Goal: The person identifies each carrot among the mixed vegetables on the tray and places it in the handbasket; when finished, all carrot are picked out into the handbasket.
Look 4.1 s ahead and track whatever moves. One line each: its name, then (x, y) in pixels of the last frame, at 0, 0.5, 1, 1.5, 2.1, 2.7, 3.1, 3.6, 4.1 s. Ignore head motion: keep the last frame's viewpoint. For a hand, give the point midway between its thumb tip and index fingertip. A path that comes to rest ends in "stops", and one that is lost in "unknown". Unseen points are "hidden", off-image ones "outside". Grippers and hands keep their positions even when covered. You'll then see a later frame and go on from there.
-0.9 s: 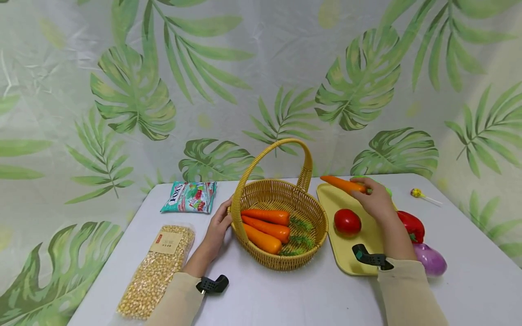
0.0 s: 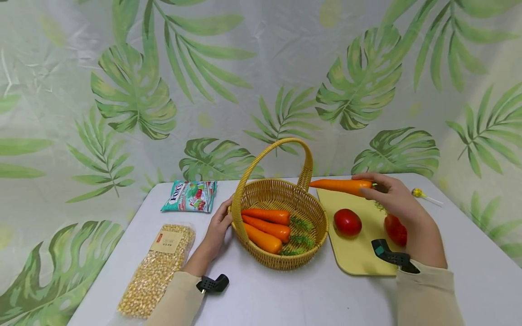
orange carrot with green leaves: (346, 186) (323, 194) (306, 197) (294, 200) (284, 204) (279, 205) stops
right hand: (358, 185) (335, 189) (317, 192) (305, 195) (299, 202) (289, 204) (288, 206) (288, 204) (291, 193)

